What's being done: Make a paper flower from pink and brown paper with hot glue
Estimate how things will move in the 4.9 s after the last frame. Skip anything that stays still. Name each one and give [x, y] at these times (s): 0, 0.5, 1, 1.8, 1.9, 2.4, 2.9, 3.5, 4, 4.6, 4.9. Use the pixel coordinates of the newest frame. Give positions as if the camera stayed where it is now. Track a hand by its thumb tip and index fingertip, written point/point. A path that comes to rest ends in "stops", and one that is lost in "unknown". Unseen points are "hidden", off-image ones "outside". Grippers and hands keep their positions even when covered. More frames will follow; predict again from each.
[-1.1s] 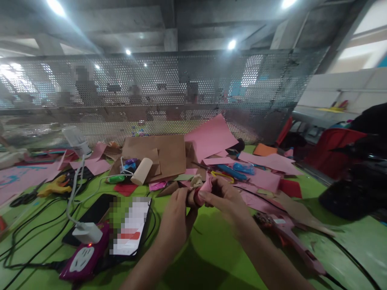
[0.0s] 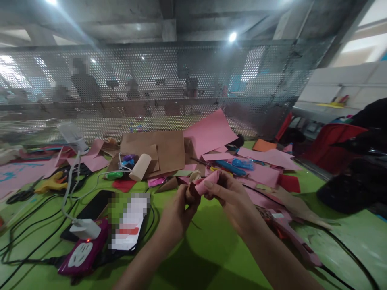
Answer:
rolled pink paper flower: [201, 188] [198, 190] [195, 188] [190, 185] [190, 185] [187, 185] [191, 188] [193, 187] [195, 191] stops
left hand: [197, 199]/[195, 193] [195, 202]/[195, 191] [199, 200]/[197, 191] [196, 192]/[195, 187] [196, 192]/[196, 188] [191, 189]/[193, 184] [197, 194]/[194, 195] [194, 191]/[195, 189] [198, 198]/[194, 193] [197, 193]/[200, 191] [200, 197]/[199, 189]
right hand: [204, 182]/[207, 182] [197, 188]/[203, 185] [191, 196]/[194, 186] [197, 188]/[197, 191] [197, 188]/[198, 192] [193, 192]/[193, 195] [195, 190]/[196, 191] [196, 186]/[197, 191] [198, 185]/[201, 185] [201, 185]/[200, 183] [202, 188]/[203, 184]

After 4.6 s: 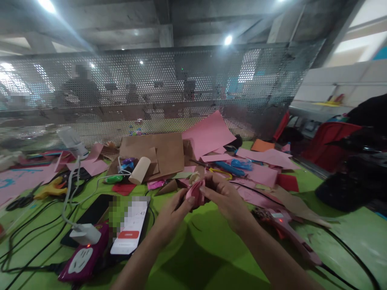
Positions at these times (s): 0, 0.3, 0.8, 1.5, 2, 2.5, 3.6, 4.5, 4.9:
rolled pink paper flower: [195, 193] [193, 194] [194, 196] [192, 194] [186, 188] [187, 189] [188, 187] [190, 190] [191, 190]
left hand: [196, 195]/[199, 192] [199, 198]/[198, 191] [199, 200]/[198, 191] [193, 191]/[197, 195] [185, 187]/[188, 186] [186, 187]/[188, 185] [189, 188]/[192, 182] [191, 189]/[193, 185] [187, 189]/[192, 183]
right hand: [199, 186]/[199, 185] [200, 190]/[201, 186] [203, 192]/[201, 192] [197, 189]/[197, 187] [196, 192]/[196, 187] [195, 196]/[192, 199] [196, 198]/[190, 201] [190, 200]/[193, 202] [189, 198]/[191, 203]

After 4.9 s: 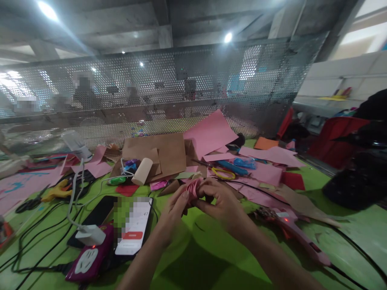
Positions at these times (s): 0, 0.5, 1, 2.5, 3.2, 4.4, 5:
left hand: [189, 189]/[194, 183] [189, 189]/[195, 180] [190, 191]/[194, 180] [194, 192]/[196, 183] [191, 191]/[193, 180] [194, 195]/[197, 181] [194, 196]/[197, 180]

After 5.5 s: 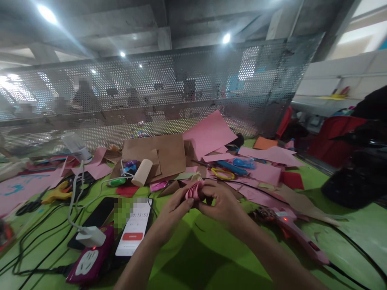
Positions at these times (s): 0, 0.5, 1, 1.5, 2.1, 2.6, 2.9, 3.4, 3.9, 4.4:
left hand: [195, 197]/[198, 181] [191, 195]/[197, 182] [189, 194]/[194, 186] [185, 197]/[193, 191] [184, 194]/[193, 186] [185, 194]/[194, 188] [186, 194]/[194, 191] [192, 195]/[197, 191] [188, 191]/[193, 184] [186, 191]/[191, 184]
right hand: [195, 201]/[193, 205] [193, 202]/[191, 205] [188, 203]/[185, 206] [191, 209]/[188, 212] [192, 201]/[199, 199] [194, 200]/[201, 194] [192, 199]/[203, 194] [198, 188]/[197, 187] [197, 188]/[198, 188] [193, 197]/[191, 200]

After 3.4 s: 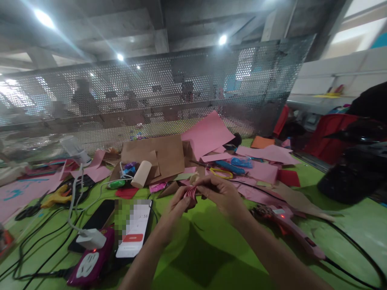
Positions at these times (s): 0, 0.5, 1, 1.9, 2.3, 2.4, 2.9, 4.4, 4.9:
rolled pink paper flower: [190, 193] [186, 191] [187, 190] [181, 193] [185, 192] [185, 192] [187, 192] [187, 188] [192, 194]
left hand: [191, 195]/[195, 191] [186, 191]/[191, 184] [185, 191]/[190, 184] [180, 194]/[178, 187] [186, 194]/[185, 186] [185, 194]/[186, 186] [186, 196]/[187, 189] [186, 193]/[190, 186] [195, 198]/[195, 187]
right hand: [196, 187]/[195, 187] [195, 188]/[196, 188] [191, 196]/[189, 200] [192, 202]/[188, 198] [190, 201]/[187, 196] [190, 202]/[187, 195] [193, 202]/[188, 195] [194, 197]/[193, 200] [198, 186]/[195, 187]

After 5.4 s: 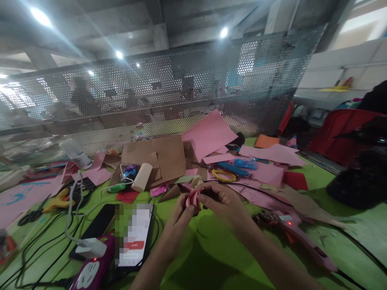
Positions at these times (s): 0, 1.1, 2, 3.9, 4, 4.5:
rolled pink paper flower: [193, 200] [189, 197] [189, 199] [182, 193] [182, 193] [186, 194]
left hand: [194, 202]/[197, 194] [191, 200]/[194, 193] [193, 202]/[194, 192] [182, 196]/[186, 190] [183, 195]/[188, 193] [189, 196]/[191, 189]
right hand: [198, 195]/[196, 194] [196, 202]/[193, 207] [198, 206]/[198, 211] [193, 211]/[189, 214] [192, 213]/[189, 217] [193, 203]/[191, 204]

